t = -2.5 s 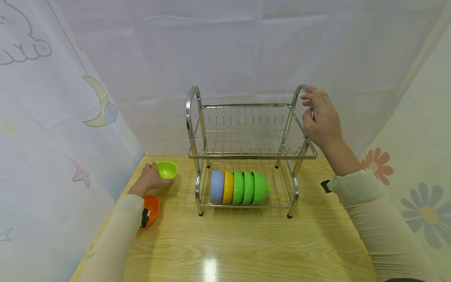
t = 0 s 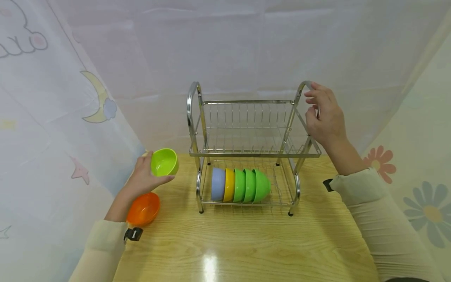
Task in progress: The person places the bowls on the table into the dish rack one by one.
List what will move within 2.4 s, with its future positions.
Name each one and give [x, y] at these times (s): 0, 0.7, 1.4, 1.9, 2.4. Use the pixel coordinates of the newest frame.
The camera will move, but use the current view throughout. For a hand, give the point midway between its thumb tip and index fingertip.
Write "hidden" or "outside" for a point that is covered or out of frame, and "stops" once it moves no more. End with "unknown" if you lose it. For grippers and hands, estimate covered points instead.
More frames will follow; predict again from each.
lime green bowl: [164, 163] [169, 166] [178, 173] [189, 177] [199, 181]
left hand: [166, 163] [170, 166] [180, 173] [192, 178] [202, 182]

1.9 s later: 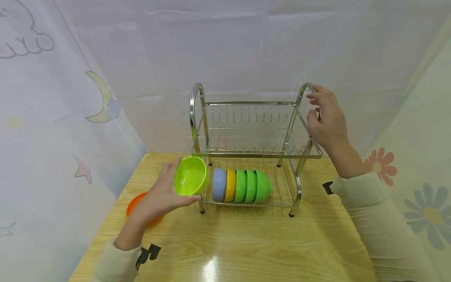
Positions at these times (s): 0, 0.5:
lime green bowl: [191, 176] [201, 181]
left hand: [194, 177] [203, 181]

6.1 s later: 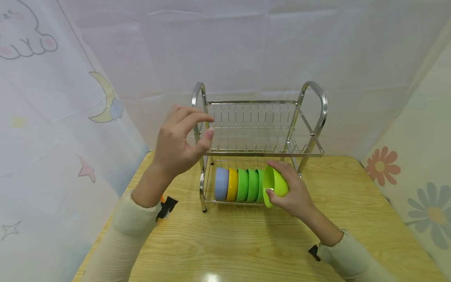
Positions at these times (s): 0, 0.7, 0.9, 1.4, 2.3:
left hand: [216, 127] [213, 85] [215, 84] stops

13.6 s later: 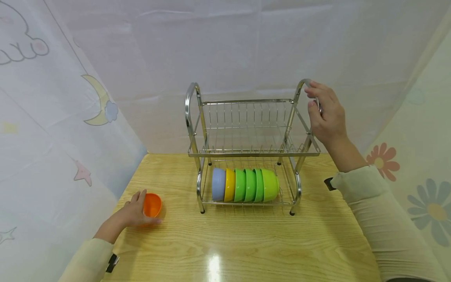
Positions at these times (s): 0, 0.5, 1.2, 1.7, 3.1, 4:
orange bowl: [148, 208] [147, 208] [150, 205] [155, 197] [173, 188] [187, 187]
left hand: [156, 206] [153, 208] [155, 206] [159, 198] [179, 188] [192, 188]

